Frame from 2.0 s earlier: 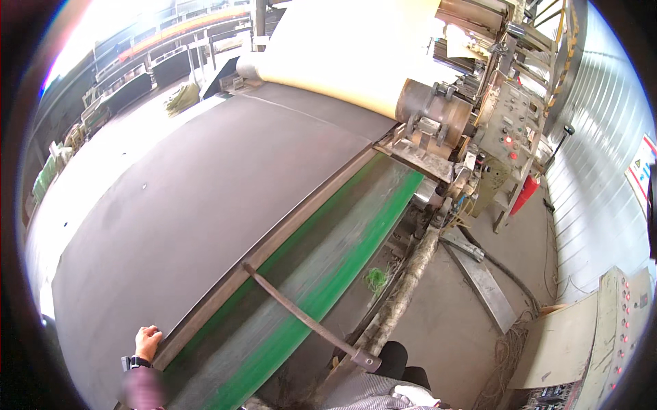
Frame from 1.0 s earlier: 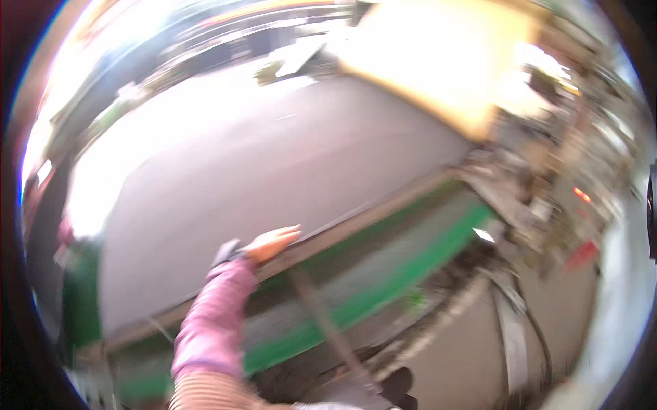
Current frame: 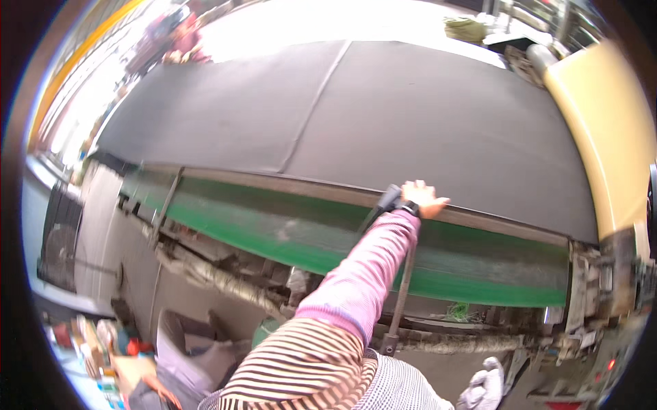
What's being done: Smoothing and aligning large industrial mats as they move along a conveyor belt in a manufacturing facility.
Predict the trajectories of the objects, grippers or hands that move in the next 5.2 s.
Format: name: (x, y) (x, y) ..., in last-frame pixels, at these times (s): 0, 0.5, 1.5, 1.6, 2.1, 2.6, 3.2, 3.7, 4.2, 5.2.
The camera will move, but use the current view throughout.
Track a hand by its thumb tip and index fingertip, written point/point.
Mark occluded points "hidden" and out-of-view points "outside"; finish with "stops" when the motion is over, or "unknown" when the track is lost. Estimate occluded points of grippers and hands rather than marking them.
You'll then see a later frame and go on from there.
large dark gray mat: (441, 133) (545, 173) (545, 173) (545, 173) (545, 173) hidden hidden hidden hidden hidden
large dark gray mat: (216, 113) (216, 113) (419, 109) (425, 114) (497, 128) (523, 140) (512, 132) (522, 136) (517, 141) (563, 167)
large dark gray mat: hidden hidden hidden hidden hidden hidden hidden (549, 44) (549, 44) (432, 92)
left hand: (446, 202)/(430, 189) (254, 215)/(267, 189) (337, 185)/(332, 182) (347, 191)/(342, 188) (386, 198)/(395, 193) (480, 214)/(483, 211) (404, 193)/(409, 187) (384, 190)/(390, 180) (397, 199)/(403, 189) (286, 181)/(272, 169)
right hand: (493, 372)/(489, 363) (517, 204)/(511, 194) (507, 210)/(513, 201) (513, 209)/(517, 203) (555, 212)/(554, 210) (541, 270)/(546, 259) (526, 270)/(522, 261) (524, 279)/(517, 272) (514, 258)/(508, 252) (487, 189)/(498, 181)

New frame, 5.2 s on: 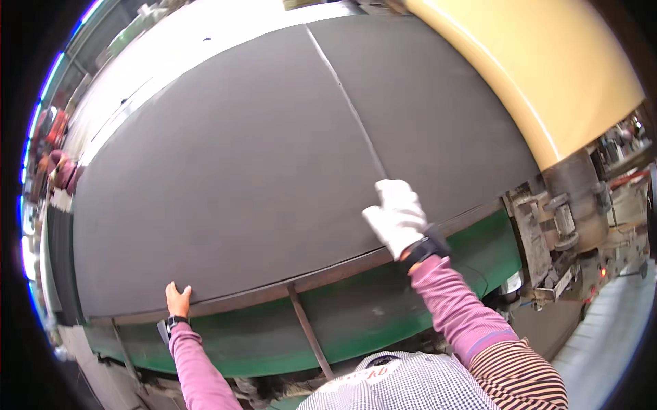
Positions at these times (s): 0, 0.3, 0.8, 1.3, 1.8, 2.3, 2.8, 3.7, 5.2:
large dark gray mat: (221, 174) (282, 147) (410, 122) (444, 117) (245, 174) (267, 170) (359, 147) (433, 118) hidden
large dark gray mat: hidden hidden (169, 134) (169, 134) (169, 134) (169, 134) (169, 134) (230, 168) (521, 129)
left hand: (187, 287)/(171, 282) (196, 282)/(182, 274) (251, 272)/(247, 254) (356, 242)/(353, 227) (275, 258)/(271, 257) (302, 247)/(289, 251) (303, 267)/(288, 268) (201, 268)/(184, 260) (345, 250)/(338, 234)
right hand: (372, 209)/(385, 187) (405, 209)/(418, 193) (446, 205)/(457, 188) (484, 195)/(487, 180) (443, 297)/(440, 302) (420, 305)/(410, 310) (402, 325)/(394, 325) (358, 223)/(375, 198) (505, 185)/(508, 179)

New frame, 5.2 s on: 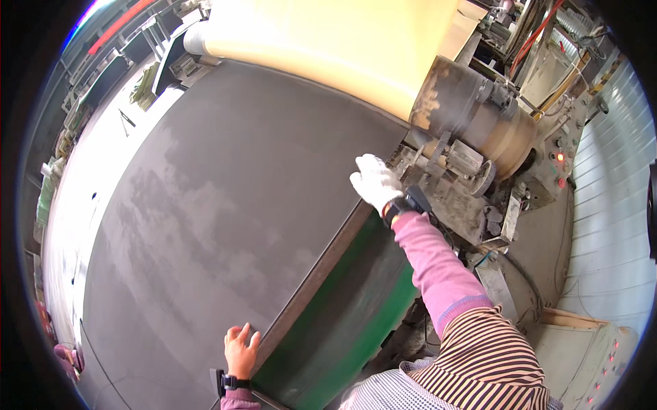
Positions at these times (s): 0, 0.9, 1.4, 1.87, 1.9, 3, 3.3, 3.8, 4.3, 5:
large dark gray mat: (221, 205) (141, 387) (207, 235) (163, 281) (163, 281) (163, 281) (163, 281) hidden hidden hidden
large dark gray mat: (94, 381) (94, 381) (94, 381) (94, 381) (94, 381) (142, 353) (171, 273) (203, 230) (172, 285) (193, 240)
left hand: (257, 337)/(246, 326) (242, 348)/(230, 354) (224, 374)/(217, 368) (245, 354)/(230, 342) (239, 355)/(223, 343) (207, 389)/(203, 384) (223, 383)/(222, 377) (262, 336)/(256, 326) (225, 371)/(221, 367) (219, 373)/(214, 366)
right hand: (360, 178)/(363, 168) (333, 389)/(331, 388) (335, 388)/(332, 385) (335, 394)/(337, 393) (338, 391)/(340, 390) (304, 243)/(304, 230) (334, 207)/(338, 202) (345, 359)/(334, 349) (383, 376)/(374, 367) (395, 385)/(398, 378)

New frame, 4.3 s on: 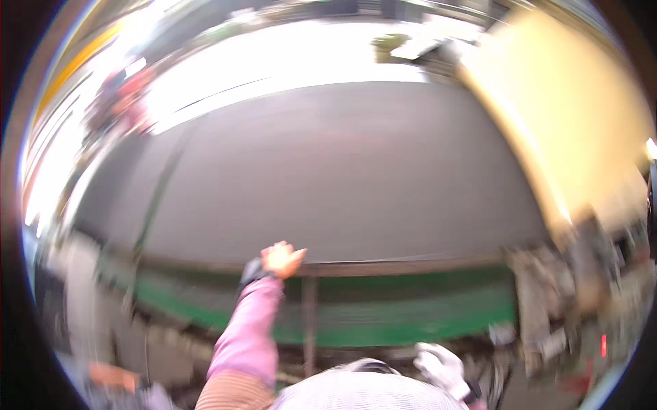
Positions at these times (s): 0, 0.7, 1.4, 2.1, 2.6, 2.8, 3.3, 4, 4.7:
large dark gray mat: (339, 174) (376, 169) (491, 173) (491, 173) (491, 173) (491, 173) (491, 173) hidden hidden
large dark gray mat: (118, 190) (118, 190) (118, 190) (124, 221) (305, 163) (361, 168) (459, 174) (411, 172) (182, 205)
left hand: (295, 257)/(293, 253) (286, 254)/(289, 247) (307, 250)/(300, 235) (324, 252)/(315, 248) (250, 257)/(248, 258) (270, 260)/(272, 250) (346, 262)/(346, 253) (280, 254)/(280, 251) (307, 252)/(300, 252)
right hand: (420, 358)/(418, 350) (408, 377)/(408, 378) (413, 363)/(413, 365) (408, 355)/(409, 358) (398, 357)/(399, 358) (402, 357)/(401, 359) (404, 355)/(401, 356) (402, 355)/(398, 356) (406, 356)/(406, 357)

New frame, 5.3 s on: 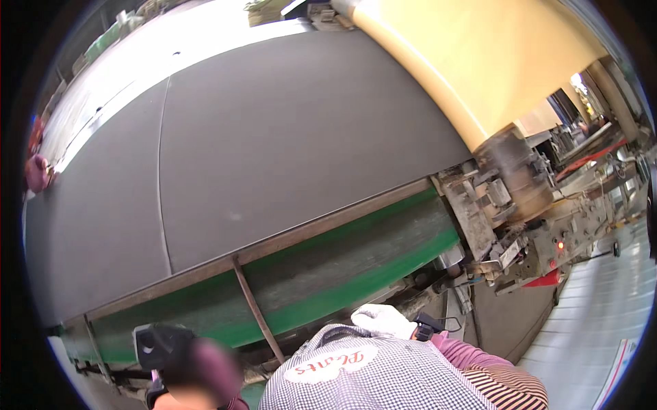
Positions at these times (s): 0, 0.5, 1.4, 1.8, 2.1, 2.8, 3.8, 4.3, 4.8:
large dark gray mat: (103, 210) (103, 210) (253, 129) (308, 114) (310, 118) (184, 171) (239, 139) (264, 135) (264, 135)
large dark gray mat: hidden hidden hidden (103, 136) (103, 136) (103, 136) (103, 136) (103, 136) (105, 218)
right hand: (357, 320)/(355, 321) (341, 288)/(340, 289) (392, 180)/(393, 180) (414, 166)/(415, 160) (388, 231)/(386, 221) (341, 291)/(331, 286) (293, 295)/(272, 287) (325, 286)/(319, 279) (342, 286)/(337, 281)

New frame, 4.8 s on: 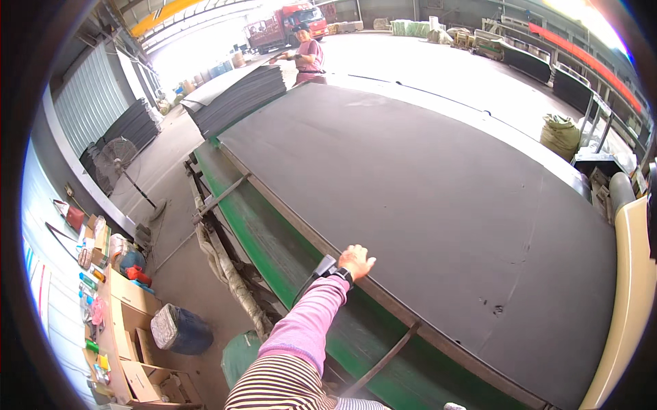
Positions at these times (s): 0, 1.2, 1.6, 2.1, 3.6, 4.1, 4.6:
large dark gray mat: (390, 184) (498, 241) (476, 234) (477, 229) (571, 306) stops
large dark gray mat: hidden (309, 108) (309, 108) (309, 108) (309, 108) (434, 231) (530, 261)
left hand: (377, 258)/(365, 255) (469, 363)/(471, 336) (500, 379)/(500, 364) (444, 322)/(439, 316) (446, 323)/(446, 313) (361, 257)/(350, 253) (392, 294)/(396, 288)
right hand: outside/(447, 406) outside outside outside (474, 403)/(480, 394) (499, 365)/(504, 356) (537, 384)/(543, 380)

